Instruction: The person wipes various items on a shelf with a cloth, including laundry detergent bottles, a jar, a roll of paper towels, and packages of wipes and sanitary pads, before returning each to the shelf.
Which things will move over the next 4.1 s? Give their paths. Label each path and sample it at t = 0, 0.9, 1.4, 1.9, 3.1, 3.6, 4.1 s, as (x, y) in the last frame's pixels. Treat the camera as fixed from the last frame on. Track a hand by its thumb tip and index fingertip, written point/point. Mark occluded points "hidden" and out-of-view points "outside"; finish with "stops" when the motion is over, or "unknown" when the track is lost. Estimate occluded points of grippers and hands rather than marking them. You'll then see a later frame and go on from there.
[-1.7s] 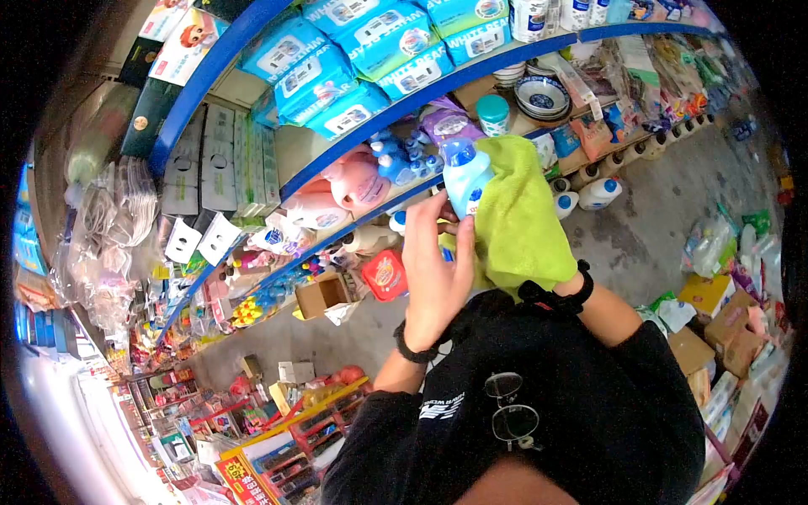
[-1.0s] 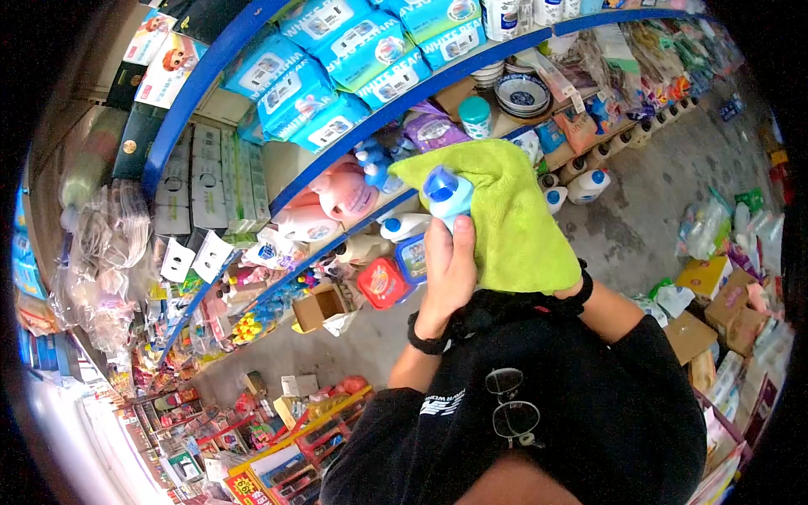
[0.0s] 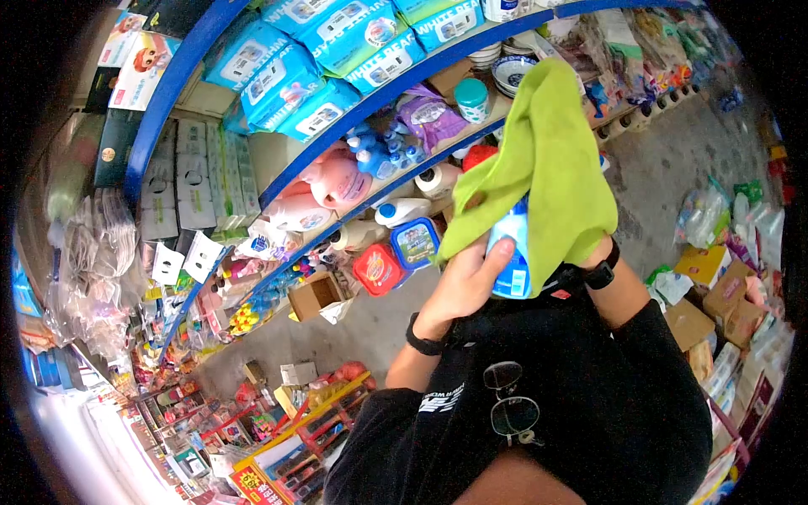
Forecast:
green cleaning cloth: (549, 177) hidden hidden hidden hidden (523, 166) (446, 258)
small blue detergent bottle: (510, 250) (478, 225) (400, 143) (405, 132) hidden hidden hidden
small blue detergent bottle: hidden hidden hidden hidden (369, 138) (444, 152) (421, 205)
left hand: (505, 237)/(506, 207) (455, 207)/(489, 194) (411, 145)/(391, 139) (412, 132)/(391, 124) (394, 141)/(387, 130) (422, 152)/(394, 122) (394, 203)/(377, 191)

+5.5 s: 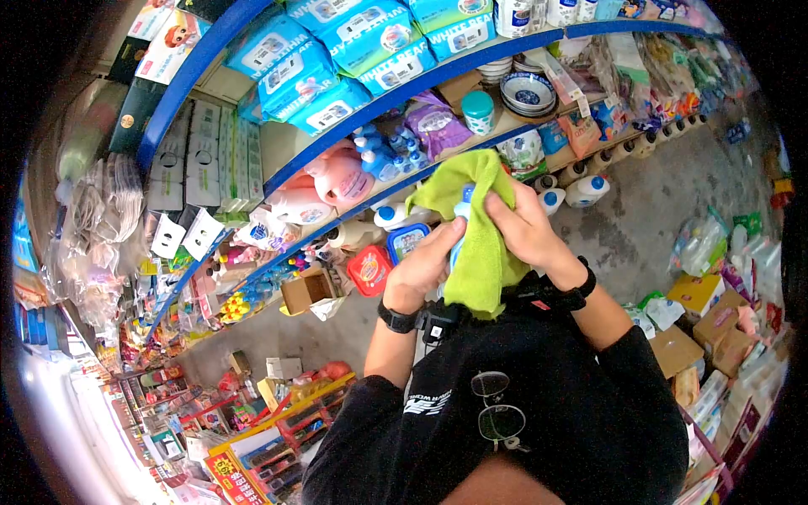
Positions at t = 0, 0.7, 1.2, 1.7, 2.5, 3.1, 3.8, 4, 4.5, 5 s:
green cleaning cloth: (480, 227) (492, 212) (541, 179) (534, 183) (466, 176) (450, 162) (609, 157) (616, 172) hidden hidden
small blue detergent bottle: (462, 221) (466, 219) (387, 148) (377, 143) (360, 128) (360, 128) hidden hidden hidden hidden
left hand: (456, 213)/(479, 211) (448, 206)/(477, 205) (398, 157)/(384, 146) (398, 144)/(393, 131) (436, 186)/(438, 161) (413, 165)/(410, 144) (647, 189)/(645, 180) (667, 218)/(663, 207) (461, 141)/(457, 140) (494, 114)/(464, 92)
right hand: (475, 197)/(457, 181) (503, 147)/(502, 141) (561, 170)/(556, 163) (560, 171)/(559, 171) (474, 165)/(478, 158) (487, 152)/(486, 149) (618, 192)/(609, 179) unknown

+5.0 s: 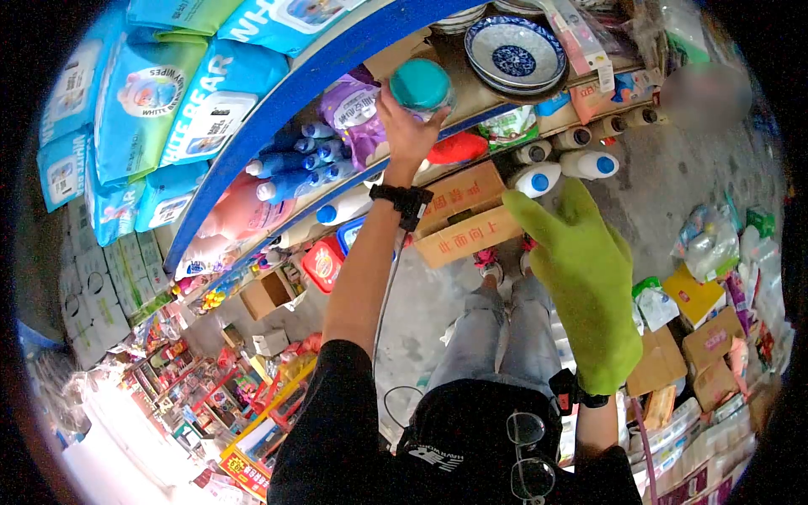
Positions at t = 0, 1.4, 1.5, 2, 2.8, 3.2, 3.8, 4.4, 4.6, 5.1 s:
polka-dot jar with teal lid: (420, 91) outside outside outside hidden hidden hidden hidden hidden hidden

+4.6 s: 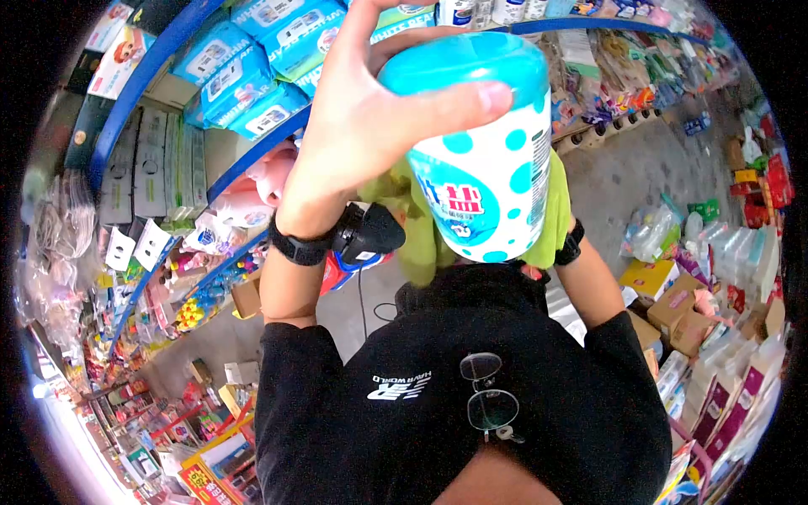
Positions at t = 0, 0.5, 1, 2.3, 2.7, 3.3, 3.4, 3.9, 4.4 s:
green cleaning cloth: (550, 221) (557, 220) (561, 201) (574, 147) (585, 161) (590, 186) (589, 189) (587, 182) (640, 140)
polka-dot jar with teal lid: (477, 149) (484, 111) (472, 108) (377, 93) (428, 153) (417, 102) stops
left hand: (534, 93)/outside outside (437, 22)/outside (350, 79)/(335, 28) (442, 157)/(417, 122) (432, 103)/(409, 86) (433, 103)/(410, 87) (430, 101)/(406, 82) (446, 132)/(442, 124)
right hand: (454, 174)/(442, 116) (493, 195)/(500, 138) (496, 191)/(507, 134) (568, 164)/(573, 141) (585, 168)/(589, 157) (589, 199)/(593, 197) (590, 199)/(594, 197) (597, 188)/(602, 188) (658, 152)/(659, 147)

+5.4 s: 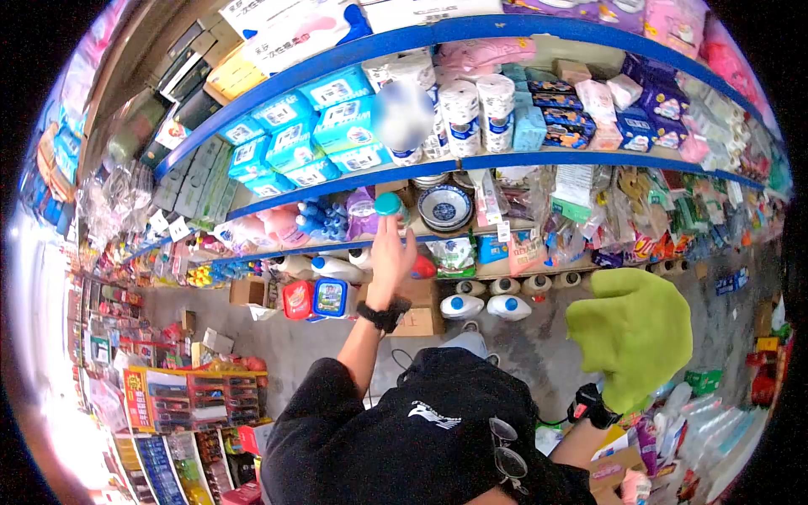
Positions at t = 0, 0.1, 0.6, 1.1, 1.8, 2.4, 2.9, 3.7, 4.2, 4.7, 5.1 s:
green cleaning cloth: (634, 332) (639, 327) (605, 283) (569, 237) (518, 252) (501, 251) (503, 241) (560, 260) (560, 267) (559, 274) (550, 271)
white paper roll with blue label: (404, 133) (404, 133) (397, 132) (409, 150) (492, 213) (464, 213) (437, 286) (395, 132) (389, 127) stops
white paper roll with blue label: (414, 85) (414, 85) (414, 85) (414, 85) (414, 85) (414, 85) (414, 85) (414, 85) (414, 85) (416, 87) (397, 88)
left hand: (410, 228)/(403, 217) (402, 206)/(391, 193) (410, 139)/(374, 129) (407, 153)/(374, 135) (466, 232)/(467, 179) (412, 230)/(428, 190) (428, 240)/(465, 238) (407, 141)/(373, 126) (401, 132)/(374, 114) (426, 97)/(397, 82) (409, 101)/(353, 82)
right hand: (644, 348)/(651, 332) (647, 346)/(655, 329) (613, 296)/(624, 284) (566, 242)/(580, 226) (504, 244)/(521, 216) (480, 254)/(494, 225) (503, 256)/(517, 229) (561, 283)/(565, 265) unknown

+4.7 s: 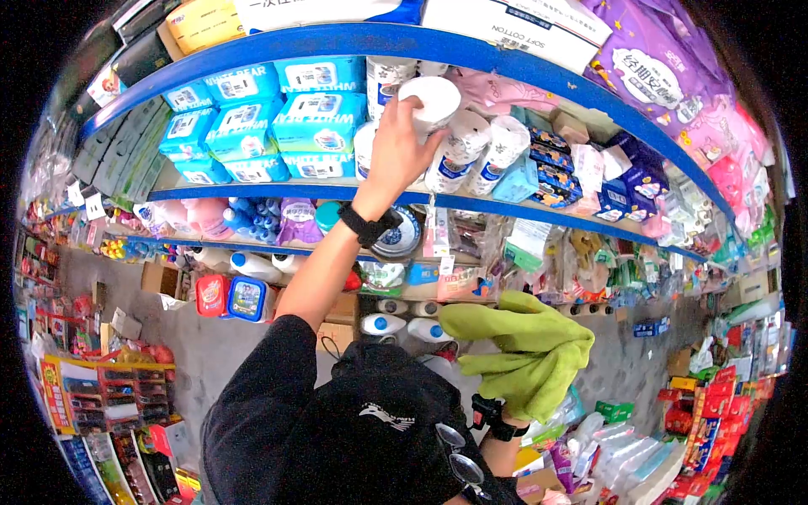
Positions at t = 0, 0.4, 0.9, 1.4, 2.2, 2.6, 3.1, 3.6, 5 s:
green cleaning cloth: (528, 350) (524, 350) (506, 353) (508, 341) (495, 326) (489, 295) (522, 316) (517, 313) (512, 312)
white paper roll with blue label: (427, 106) (414, 106) (486, 286) (501, 284) (476, 272) (407, 142) (432, 97) (443, 96) (433, 100)
left hand: (443, 128)/(417, 97) (434, 134)/(372, 83) (488, 287)/(471, 229) (486, 328)/(466, 259) (482, 306)/(434, 215) (432, 164)/(368, 129) (453, 112)/(415, 81) (451, 113)/(429, 74) (471, 165)/(470, 137)
right hand: (547, 367)/(539, 343) (541, 366)/(539, 342) (512, 323)/(513, 289) (506, 319)/(507, 287) (485, 306)/(484, 281) (507, 303)/(500, 282) (530, 310)/(521, 292) (528, 307)/(515, 295) (521, 308)/(519, 291)

